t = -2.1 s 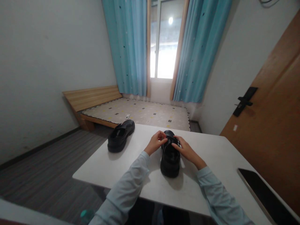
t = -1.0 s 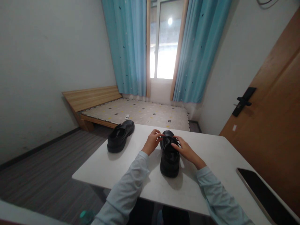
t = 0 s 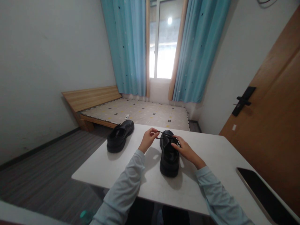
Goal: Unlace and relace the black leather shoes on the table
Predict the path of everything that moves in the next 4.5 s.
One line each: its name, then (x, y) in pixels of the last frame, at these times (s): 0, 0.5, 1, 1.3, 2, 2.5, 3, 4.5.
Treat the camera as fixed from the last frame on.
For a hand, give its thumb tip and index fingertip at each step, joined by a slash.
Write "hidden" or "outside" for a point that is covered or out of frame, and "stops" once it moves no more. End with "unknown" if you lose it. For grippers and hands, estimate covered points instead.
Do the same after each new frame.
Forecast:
black shoelace: (163, 136) (162, 138) (159, 135) (157, 133) (155, 132) (165, 137) (169, 139) (179, 140)
left hand: (160, 133)/(158, 134) (161, 139)/(161, 139) (152, 135)/(153, 135) (150, 131)/(149, 131) (149, 127)/(147, 127) (164, 135)/(163, 134) (170, 142)/(169, 140) (163, 137)/(163, 136)
right hand: (172, 143)/(172, 136) (171, 143)/(171, 136) (171, 143)/(171, 136) (172, 143)/(172, 137) (172, 144)/(172, 137) (172, 143)/(171, 135) (172, 142)/(169, 139) (180, 136)/(180, 137)

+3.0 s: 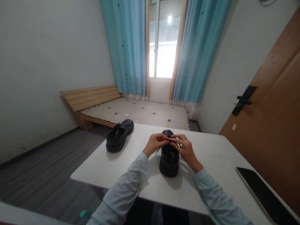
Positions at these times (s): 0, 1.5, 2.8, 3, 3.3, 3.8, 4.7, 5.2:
black shoelace: (169, 139) (179, 140) (167, 137) (165, 135) (164, 135) (163, 135) (152, 130) (152, 136)
left hand: (170, 143)/(168, 140) (163, 137)/(163, 136) (161, 135)/(160, 136) (157, 131)/(157, 132) (159, 131)/(157, 131) (161, 134)/(159, 137) (139, 124)/(140, 127) (146, 126)/(146, 122)
right hand: (172, 143)/(169, 139) (180, 136)/(180, 137) (172, 142)/(172, 135) stops

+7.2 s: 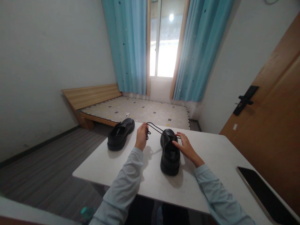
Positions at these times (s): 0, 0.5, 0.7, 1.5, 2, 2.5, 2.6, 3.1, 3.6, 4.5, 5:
black shoelace: (150, 128) (143, 128) (140, 128) (132, 119) (135, 129) (136, 133) (137, 133) (138, 136) stops
left hand: (145, 122)/(148, 129) (134, 121)/(139, 126) (129, 122)/(135, 125) (129, 122)/(132, 121) (141, 129)/(144, 127) (145, 137)/(143, 138) (144, 134)/(142, 136) (156, 131)/(159, 131) (172, 148)/(172, 152) (175, 150)/(174, 150) (175, 154)/(173, 153)

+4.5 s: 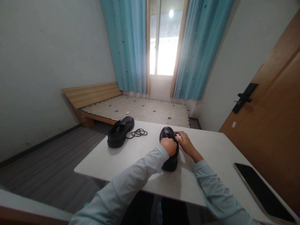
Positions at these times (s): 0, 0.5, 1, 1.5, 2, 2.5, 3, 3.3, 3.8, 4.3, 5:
gray insole: hidden hidden hidden hidden hidden hidden hidden (185, 141) hidden (164, 149) hidden

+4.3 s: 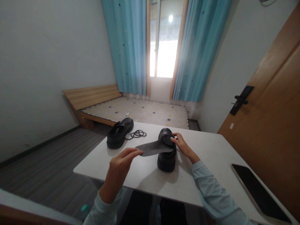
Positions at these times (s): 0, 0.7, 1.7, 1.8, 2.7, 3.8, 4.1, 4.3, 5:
gray insole: (154, 148) hidden (143, 145) (144, 142) (143, 131) (137, 134) (137, 137) stops
left hand: (135, 154)/(141, 153) (151, 144)/(148, 146) (143, 143)/(142, 142) (145, 139)/(144, 139) (140, 135)/(139, 131) (138, 141)/(137, 139) (149, 139)/(150, 136) (169, 153)/(169, 145) (171, 167)/(171, 159)

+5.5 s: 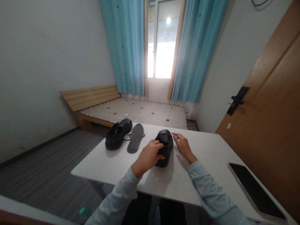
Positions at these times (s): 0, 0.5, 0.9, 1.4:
black leather shoe: (165, 148) (153, 142) (142, 132) (137, 134)
left hand: (163, 158)/(164, 152) (151, 150)/(152, 147) (140, 142)/(141, 139) (134, 144)/(135, 142)
right hand: (173, 135)/(170, 134) (171, 138)/(170, 140) (171, 139)/(170, 141) (171, 138)/(173, 143)

